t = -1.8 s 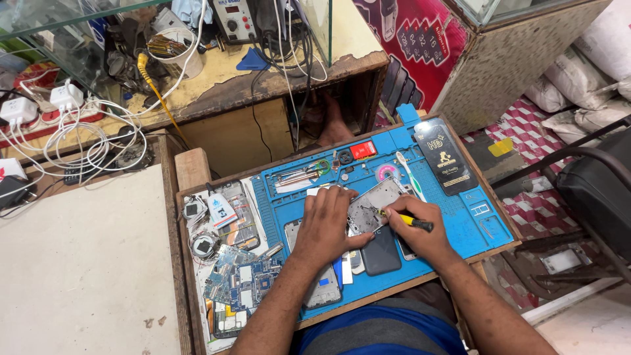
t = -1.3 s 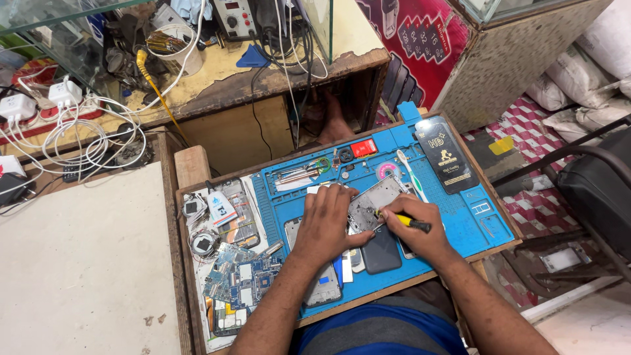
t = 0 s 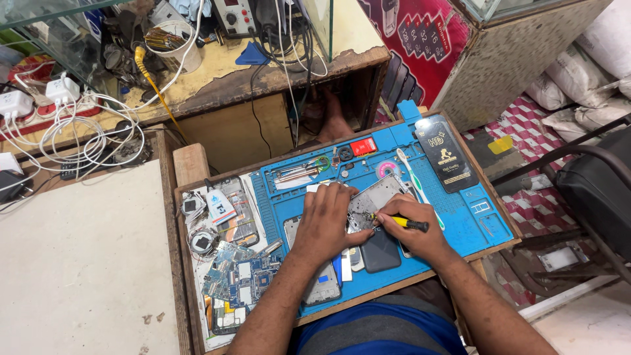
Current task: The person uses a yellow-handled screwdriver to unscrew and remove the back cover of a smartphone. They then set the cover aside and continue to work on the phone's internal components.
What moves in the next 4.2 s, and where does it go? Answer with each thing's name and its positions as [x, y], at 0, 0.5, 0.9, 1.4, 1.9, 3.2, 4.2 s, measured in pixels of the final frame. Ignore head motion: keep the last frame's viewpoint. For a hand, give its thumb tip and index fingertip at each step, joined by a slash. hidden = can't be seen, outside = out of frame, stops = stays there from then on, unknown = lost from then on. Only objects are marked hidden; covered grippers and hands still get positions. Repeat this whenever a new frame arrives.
right hand: [382, 218]/[382, 216] [379, 223]/[380, 221] [379, 222]/[380, 220] [380, 221]/[381, 220] [383, 222]/[384, 222] [382, 216]/[382, 215] [372, 229]/[370, 216]

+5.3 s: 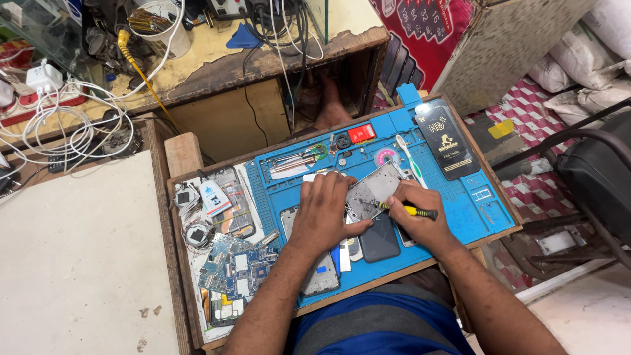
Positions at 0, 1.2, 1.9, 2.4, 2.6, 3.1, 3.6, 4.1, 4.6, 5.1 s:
right hand: [390, 201]/[396, 209] [381, 208]/[384, 210] [383, 206]/[387, 208] [381, 209]/[385, 211] stops

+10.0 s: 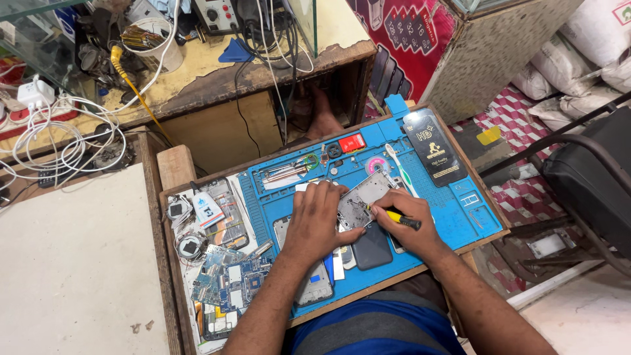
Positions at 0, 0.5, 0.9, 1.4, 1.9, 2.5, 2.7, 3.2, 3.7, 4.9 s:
right hand: [374, 212]/[376, 210] [374, 210]/[376, 208] [376, 205]/[375, 203] [376, 207]/[375, 206] [381, 201]/[378, 203] [377, 209]/[377, 210] [381, 202]/[379, 205] [376, 210]/[375, 209] [374, 213]/[373, 208] [385, 206]/[386, 214]

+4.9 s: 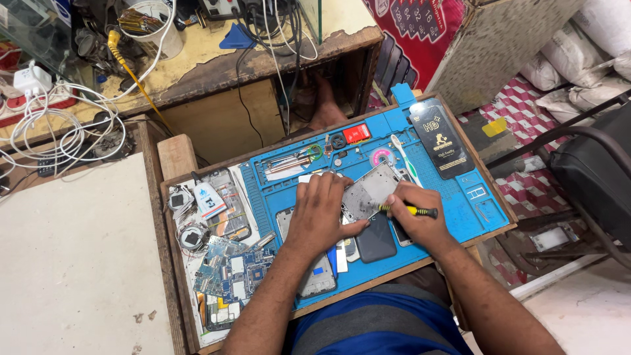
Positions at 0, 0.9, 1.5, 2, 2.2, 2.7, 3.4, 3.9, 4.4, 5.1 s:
right hand: [390, 198]/[390, 208] [380, 205]/[382, 211] [397, 193]/[398, 207] [397, 197]/[400, 209] [395, 201]/[403, 214] [394, 203]/[398, 214] [393, 205]/[396, 216] [396, 200]/[394, 208] stops

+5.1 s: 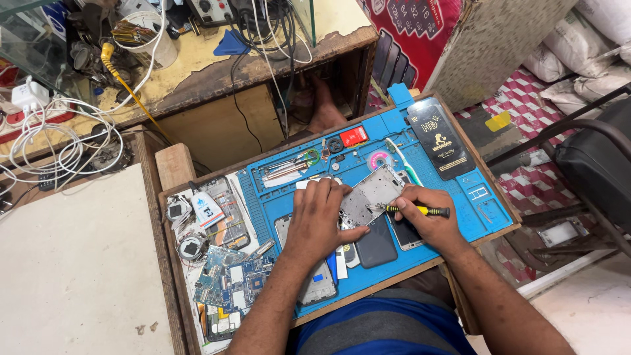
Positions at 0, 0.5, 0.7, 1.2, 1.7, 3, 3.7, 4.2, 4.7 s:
yellow and black screwdriver: [419, 210] [422, 204] [415, 201] [409, 201] [405, 202] [411, 189] [385, 197] [357, 205] [356, 197]
left hand: [368, 238]/[348, 189] [368, 236]/[347, 189] [367, 235]/[347, 188] [367, 234]/[347, 189] [368, 232]/[346, 190] [368, 228]/[348, 191] [375, 239]/[348, 191] [367, 220]/[354, 191] [355, 208]/[351, 198]
right hand: [399, 202]/[395, 207] [403, 196]/[401, 195] [396, 201]/[396, 190] [392, 203]/[389, 189] [389, 207]/[386, 190] [403, 199]/[396, 173] [392, 201]/[379, 177] [370, 234]/[357, 197] [381, 215]/[380, 196]

